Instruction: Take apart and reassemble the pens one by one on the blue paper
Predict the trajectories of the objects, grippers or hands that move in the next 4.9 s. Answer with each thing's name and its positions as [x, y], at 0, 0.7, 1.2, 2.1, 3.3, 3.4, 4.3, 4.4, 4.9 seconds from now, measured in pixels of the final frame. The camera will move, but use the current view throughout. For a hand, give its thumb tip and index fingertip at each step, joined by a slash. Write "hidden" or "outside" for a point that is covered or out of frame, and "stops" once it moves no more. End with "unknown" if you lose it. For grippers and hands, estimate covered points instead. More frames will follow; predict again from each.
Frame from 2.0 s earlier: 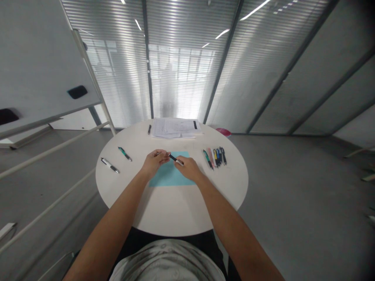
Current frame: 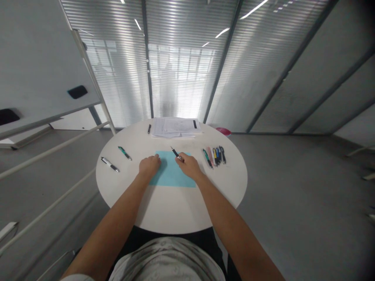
left hand: [160, 160]/[157, 160] [161, 158]/[159, 159] [151, 150]/[155, 156] [157, 156]/[158, 151] [162, 152]/[163, 151] [162, 151]/[163, 151] [165, 153]/[167, 154] stops

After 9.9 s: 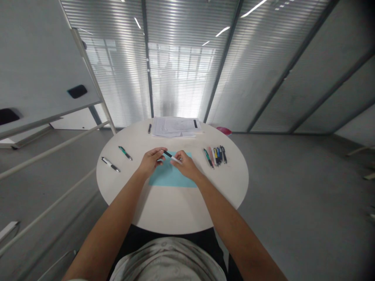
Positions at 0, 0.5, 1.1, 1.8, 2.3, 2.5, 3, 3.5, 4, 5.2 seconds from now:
white pen with black grip: [172, 157] [172, 157] [171, 155] [169, 156] [169, 153] [173, 149] [180, 150] [180, 150] [173, 152] [195, 148]
left hand: [164, 152]/[166, 151] [163, 151]/[165, 149] [161, 150]/[164, 148] [159, 148]/[160, 147] [157, 147]/[158, 147] [159, 148]/[160, 148] [168, 156]/[167, 155] [169, 156]/[168, 156] [160, 148]/[161, 151] [164, 160]/[164, 162]
right hand: [172, 160]/[174, 159] [173, 159]/[175, 162] [174, 158]/[174, 160] [171, 162]/[173, 159] [175, 157]/[174, 153] [185, 149]/[180, 148] [196, 143]/[183, 147] [198, 144]/[182, 149] [186, 149]/[178, 151] [194, 153]/[195, 147]

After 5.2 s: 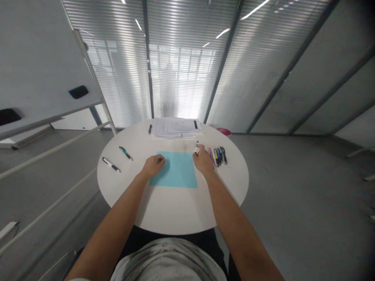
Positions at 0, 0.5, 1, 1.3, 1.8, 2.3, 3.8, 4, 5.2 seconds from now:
white pen with black grip: [197, 149] [203, 152] [203, 153] [205, 153] [206, 156] stops
green pen with black grip: [126, 153] [126, 153] [126, 153] [126, 153] [126, 153] [126, 153] [177, 153] stops
left hand: [166, 160]/[166, 162] [165, 162]/[166, 164] [166, 163]/[167, 164] [166, 162]/[167, 164] [166, 162]/[167, 163] [156, 157]/[156, 158] [166, 154]/[167, 156] [164, 152]/[166, 155] [163, 153]/[163, 155]
right hand: [196, 154]/[197, 148] [205, 157]/[207, 153] [206, 159]/[211, 149] [208, 157]/[207, 156] [187, 159]/[185, 156] [183, 163]/[181, 161] [189, 151]/[187, 155] stops

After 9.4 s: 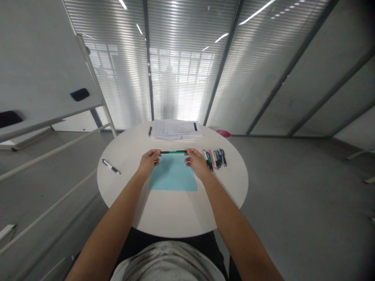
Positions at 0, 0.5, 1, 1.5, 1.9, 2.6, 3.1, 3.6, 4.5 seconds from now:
left hand: [160, 151]/[160, 153] [162, 152]/[161, 153] [164, 153]/[163, 155] [164, 155]/[163, 162] stops

